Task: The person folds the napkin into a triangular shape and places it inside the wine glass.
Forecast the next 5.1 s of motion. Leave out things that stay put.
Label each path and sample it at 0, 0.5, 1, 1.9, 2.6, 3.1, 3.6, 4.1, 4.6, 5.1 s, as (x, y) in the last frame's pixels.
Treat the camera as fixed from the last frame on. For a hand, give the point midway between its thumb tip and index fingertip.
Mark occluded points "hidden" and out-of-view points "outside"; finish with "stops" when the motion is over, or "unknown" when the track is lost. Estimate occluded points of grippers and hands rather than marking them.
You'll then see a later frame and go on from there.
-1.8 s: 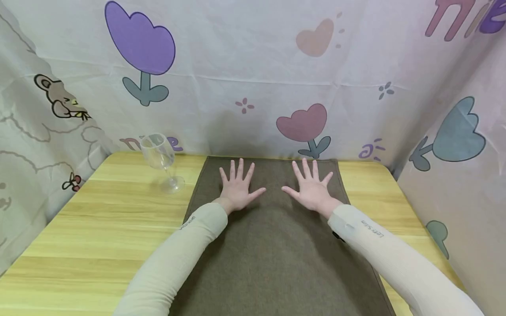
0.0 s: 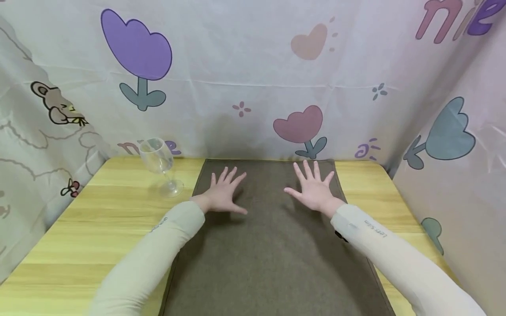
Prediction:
brown cloth napkin: (274, 233) (274, 233) (273, 233) (272, 229) (274, 227) (275, 222) (276, 223) (276, 222) (278, 216) (279, 218)
left hand: (240, 195) (215, 228) (217, 226) (228, 203) (229, 200) (232, 206) (224, 210) (226, 216) (232, 195) (229, 208)

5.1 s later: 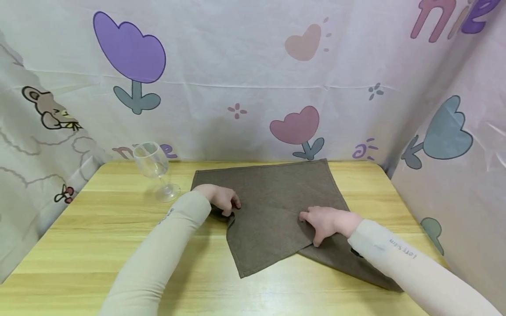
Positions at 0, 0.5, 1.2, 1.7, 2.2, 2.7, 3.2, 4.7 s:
brown cloth napkin: (277, 220) (276, 222) (280, 221) (280, 220) (277, 236) (278, 237) (279, 237) (276, 244)
left hand: (226, 212) (223, 215) (236, 189) (234, 197) (216, 216) (240, 206) (243, 199) (239, 200)
right hand: (304, 234) (306, 226) (305, 206) (313, 206) (305, 214) (299, 209) (311, 201) (300, 199)

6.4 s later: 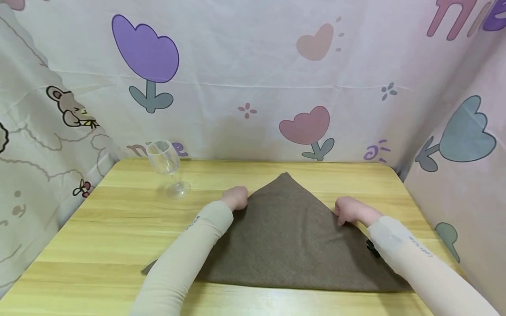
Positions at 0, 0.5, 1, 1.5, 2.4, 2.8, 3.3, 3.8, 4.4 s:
left hand: (239, 203) (232, 204) (230, 205) (229, 202) (248, 194) (251, 193) (255, 192) (252, 194) (259, 187)
right hand: (340, 219) (341, 218) (350, 222) unknown

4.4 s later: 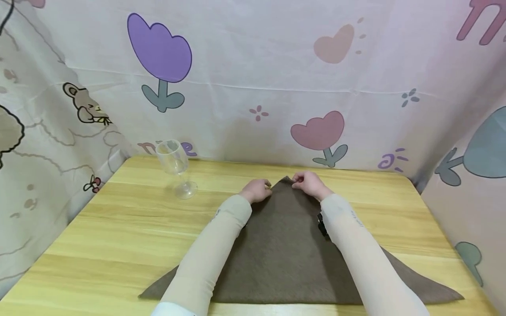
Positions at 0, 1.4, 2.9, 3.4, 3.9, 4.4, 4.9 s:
left hand: (267, 191) (284, 181) (284, 188) (285, 186) (286, 190) (283, 191) (285, 196)

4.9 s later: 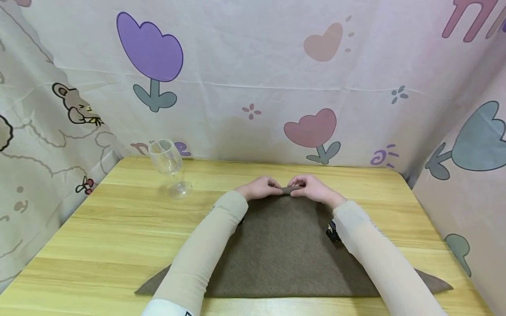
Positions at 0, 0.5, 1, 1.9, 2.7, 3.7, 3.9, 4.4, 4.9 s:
left hand: (279, 193) (278, 194) (273, 197) (271, 201) (270, 201) (266, 200) stops
right hand: (285, 192) (286, 195) (290, 200) (289, 199) (293, 200) (294, 202) (294, 206) (292, 201) (293, 206)

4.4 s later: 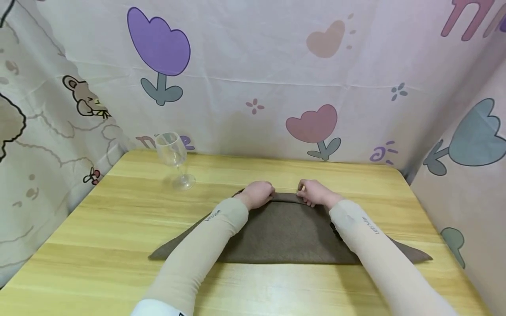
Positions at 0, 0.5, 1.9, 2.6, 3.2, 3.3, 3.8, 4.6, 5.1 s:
brown cloth napkin: (287, 229) (286, 229) (284, 221) (285, 220) (285, 210) (285, 211) (281, 210) (283, 210) (282, 205)
left hand: (266, 200) (268, 197) (262, 199) (261, 196) (263, 197) (264, 198) (264, 200) (249, 193) (246, 194)
right hand: (293, 195) (294, 200) (305, 201) (305, 199) (303, 197) (302, 200) (283, 202) (306, 195) (308, 200)

